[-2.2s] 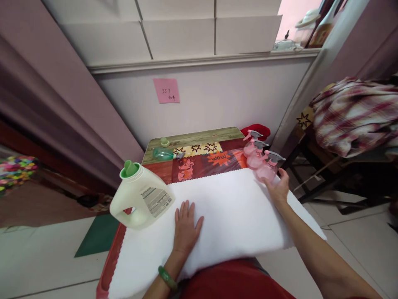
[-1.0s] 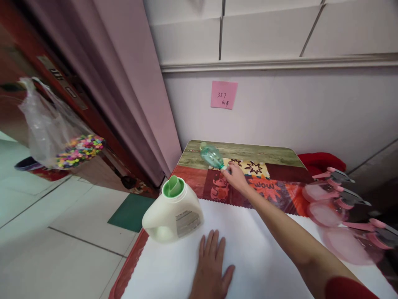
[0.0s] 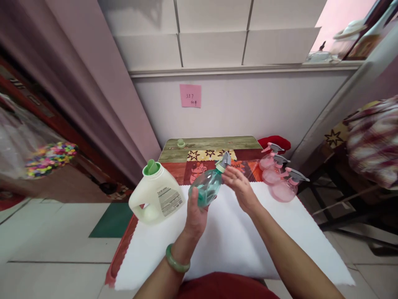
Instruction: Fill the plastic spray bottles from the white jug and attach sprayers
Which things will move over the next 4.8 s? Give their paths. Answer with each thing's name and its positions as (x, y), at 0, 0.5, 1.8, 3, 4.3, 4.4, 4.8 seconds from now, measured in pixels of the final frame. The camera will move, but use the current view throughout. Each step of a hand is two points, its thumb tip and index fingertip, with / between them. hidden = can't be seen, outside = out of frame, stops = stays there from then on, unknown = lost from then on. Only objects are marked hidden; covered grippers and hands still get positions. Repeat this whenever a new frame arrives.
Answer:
green translucent spray bottle: (206, 187) (226, 199) (219, 202) (215, 187) stops
grey and green trigger sprayer head: (224, 161) (245, 168) (244, 163) (259, 187) (252, 187) stops
left hand: (195, 186)/(201, 180) (219, 211)/(230, 215) (201, 191)/(224, 214) (221, 198)/(210, 182) (220, 198)/(211, 182) (220, 198)/(212, 181) (194, 225)/(185, 211)
right hand: (230, 176)/(229, 169) (242, 165)/(239, 181) (239, 161)/(238, 176) (257, 191)/(262, 193) (217, 194)/(225, 180) (217, 194)/(224, 181) (223, 193)/(233, 181)

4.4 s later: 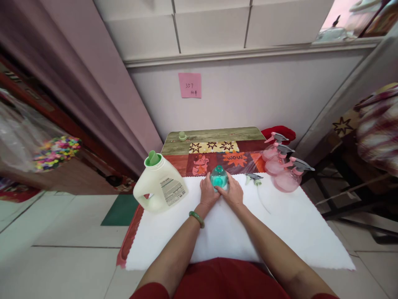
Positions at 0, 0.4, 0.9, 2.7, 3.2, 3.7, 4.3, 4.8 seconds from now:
white jug with green spout: (160, 184) (160, 184) (161, 185) (160, 212) (155, 201) (163, 194) (171, 188) (172, 186)
left hand: (221, 188)/(213, 172) (196, 214)/(187, 201) (151, 195)/(149, 196) (162, 233)/(156, 221) (156, 225)/(151, 223) (158, 214)/(143, 195) (166, 208)/(153, 190) (169, 206)/(154, 186)
right hand: (219, 185)/(225, 172) (224, 184)/(235, 172) (233, 182)/(236, 174) (198, 190)/(194, 186) (203, 189)/(199, 176) (209, 191)/(204, 175) (211, 187)/(207, 175) (212, 186)/(207, 175)

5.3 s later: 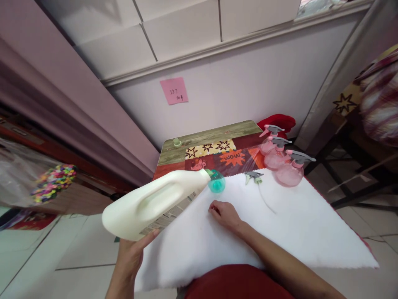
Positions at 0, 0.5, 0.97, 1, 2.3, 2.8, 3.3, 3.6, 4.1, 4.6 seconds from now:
white jug with green spout: (155, 205) (155, 206) (154, 205) (154, 205) (152, 201) (151, 199) (151, 198) stops
left hand: (159, 226)/(146, 206) (159, 227)/(145, 206) (158, 224)/(145, 204) (158, 224)/(144, 204) (153, 224)/(142, 203) (152, 224)/(141, 201) (151, 221)/(139, 200) (150, 222)/(141, 201) stops
right hand: (211, 209)/(212, 212) (211, 188)/(224, 173) stops

